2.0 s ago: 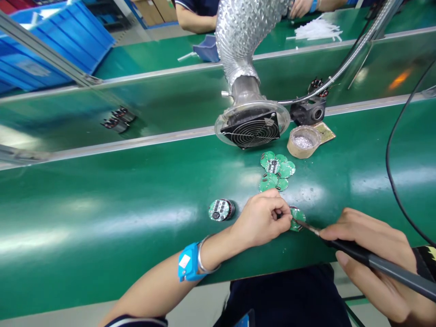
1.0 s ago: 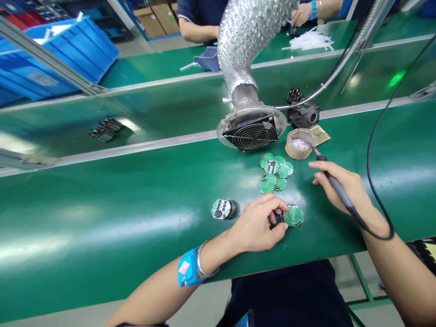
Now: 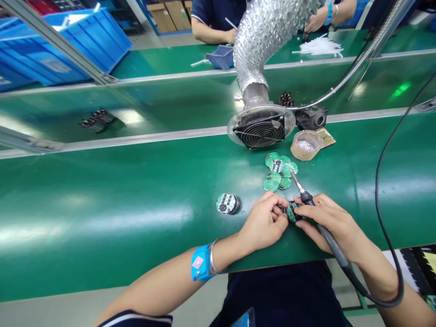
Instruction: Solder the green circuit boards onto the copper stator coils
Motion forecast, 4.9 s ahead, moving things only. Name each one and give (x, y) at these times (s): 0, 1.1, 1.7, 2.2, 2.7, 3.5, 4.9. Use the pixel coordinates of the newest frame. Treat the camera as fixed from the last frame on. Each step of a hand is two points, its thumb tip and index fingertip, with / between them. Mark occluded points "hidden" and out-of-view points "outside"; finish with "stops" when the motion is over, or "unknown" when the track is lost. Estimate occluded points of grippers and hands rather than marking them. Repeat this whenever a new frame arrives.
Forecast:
soldering iron: (322, 225) (329, 215) (320, 224) (316, 228) (312, 227) (323, 231) (348, 209)
round green circuit board: (292, 212) (300, 211) (300, 214) (301, 216) (298, 212) (299, 216) (322, 196)
copper stator coil: (288, 215) (297, 214) (297, 217) (299, 219) (297, 217) (299, 219) (314, 202)
copper stator coil: hidden hidden hidden hidden hidden (223, 102) (206, 104)
left hand: (286, 218)/(289, 211) (293, 225)/(305, 206) (301, 223)/(306, 205) (305, 225)/(304, 207) (307, 227)/(304, 195) (293, 210)/(292, 209) (215, 107)/(203, 100)
right hand: (306, 221)/(295, 215) (301, 223)/(301, 201) (301, 222)/(307, 207) (301, 223)/(303, 205) (299, 223)/(304, 201) (294, 226)/(307, 210) (321, 205)/(334, 194)

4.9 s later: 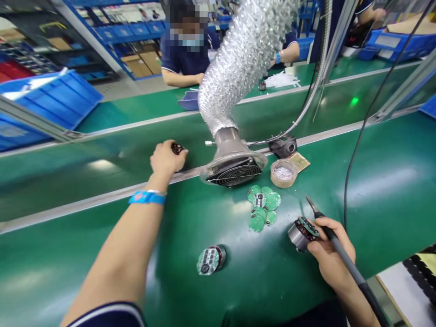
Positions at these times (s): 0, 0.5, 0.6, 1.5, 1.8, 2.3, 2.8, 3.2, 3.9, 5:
soldering iron: (332, 238) (330, 247) (330, 249) (326, 263) (328, 258) (315, 258) (316, 260) (315, 259) (312, 255) (305, 248)
round green circuit board: (307, 227) (302, 254) (302, 258) (304, 266) (293, 274) (291, 319) outside outside hidden (182, 149)
copper stator coil: (300, 235) (297, 264) (296, 268) (302, 274) (294, 280) (286, 324) outside outside outside (182, 152)
copper stator coil: (178, 149) (203, 197) stops
left hand: (188, 149)/(175, 144) (245, 242)/(244, 222) (273, 266)/(275, 246) (287, 267)/(292, 257) (296, 272)/(288, 230) (294, 282)/(301, 272) outside/(289, 323) outside (190, 303)/(224, 285) (196, 154)/(187, 145)
right hand: (307, 239)/(317, 222) (300, 261)/(310, 230) (299, 263)/(310, 232) (294, 268)/(306, 240) (290, 265)/(300, 238) (296, 246)/(297, 237) (294, 247)/(296, 238) (292, 249)/(295, 238) (289, 248)/(293, 236) unknown

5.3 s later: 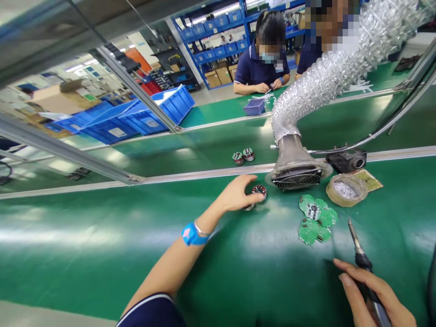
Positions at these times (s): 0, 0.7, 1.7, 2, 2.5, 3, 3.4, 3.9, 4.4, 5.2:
soldering iron: (371, 286) (350, 304) (358, 298) (382, 300) (375, 309) (370, 316) (381, 310) (366, 323) outside outside
copper stator coil: (259, 193) (324, 281) (332, 284) (334, 287) (334, 290) (327, 285) (331, 288) stops
round green circuit board: hidden (309, 236) (309, 231) (311, 236) (358, 294) (337, 287) (336, 287) (332, 285) (336, 288) (336, 287)
left hand: (260, 192)/(256, 176) (327, 304)/(316, 261) (305, 238)/(299, 229) (307, 241)/(299, 241) (320, 286)/(322, 258) (318, 284)/(316, 278) (337, 299)/(327, 293) (327, 290)/(322, 290) (325, 287)/(323, 292) (325, 288)/(324, 293)
right hand: (343, 278)/(347, 269) (328, 294)/(325, 272) (342, 300)/(329, 272) (343, 290)/(350, 271) (352, 301)/(334, 271) (346, 303)/(334, 274) (349, 301)/(342, 276) (346, 300)/(332, 279) outside outside

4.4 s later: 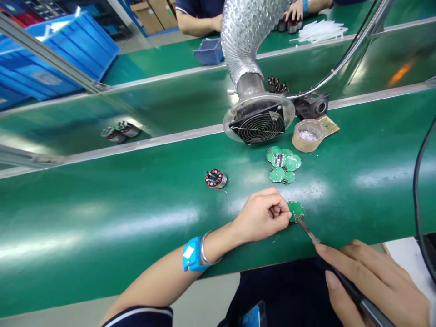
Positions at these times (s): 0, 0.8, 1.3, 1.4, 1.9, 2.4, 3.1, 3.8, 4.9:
soldering iron: (344, 280) (342, 278) (337, 238) (320, 230) (319, 227) (317, 229) (315, 226) (316, 233) (370, 264)
left hand: (287, 214)/(286, 218) (287, 215)/(286, 218) (287, 214)/(286, 217) (282, 214)/(286, 212) (284, 222)/(285, 221) (283, 223)/(284, 224) (278, 204)/(275, 202) (289, 223)/(290, 214) (291, 219)/(291, 218)
right hand: (338, 274)/(322, 253) (335, 267)/(315, 256) (315, 230)/(309, 214) (301, 225)/(294, 215) (299, 220)/(295, 212) (300, 220)/(293, 211) (299, 219)/(291, 211) (300, 220)/(291, 214) (352, 255)/(338, 236)

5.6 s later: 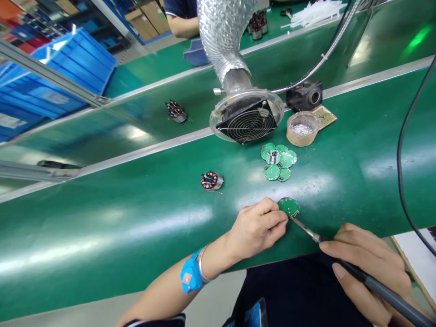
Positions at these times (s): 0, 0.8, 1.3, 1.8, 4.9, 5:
soldering iron: (352, 268) (339, 230) (316, 215) (315, 216) hidden (308, 205)
copper stator coil: (287, 211) (288, 211) (287, 212) (288, 210) hidden (279, 204)
pair of copper stator coils: (176, 112) (176, 112) (176, 112) (176, 112) (183, 155) (193, 159)
left hand: (285, 219)/(287, 219) (284, 220)/(286, 219) (289, 237)/(289, 220) (290, 217)/(287, 216) (182, 155)/(185, 153) (187, 161)/(196, 159)
right hand: (341, 261)/(324, 251) (316, 221)/(310, 209) (299, 212)/(291, 200) (299, 213)/(290, 201) unknown

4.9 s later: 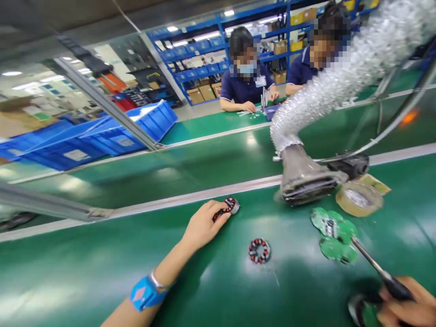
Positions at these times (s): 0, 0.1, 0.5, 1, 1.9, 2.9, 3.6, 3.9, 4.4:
copper stator coil: hidden (368, 314) outside outside outside outside outside (375, 326) (379, 326)
round green circuit board: hidden (377, 323) outside outside (389, 324) outside outside outside outside
pair of copper stator coils: (225, 210) (240, 220) (247, 231) stops
left hand: (226, 211)/(226, 207) (235, 223)/(240, 218) outside (371, 325)/outside outside outside/(374, 326) outside/(368, 316) outside/(372, 319) outside/(371, 320)

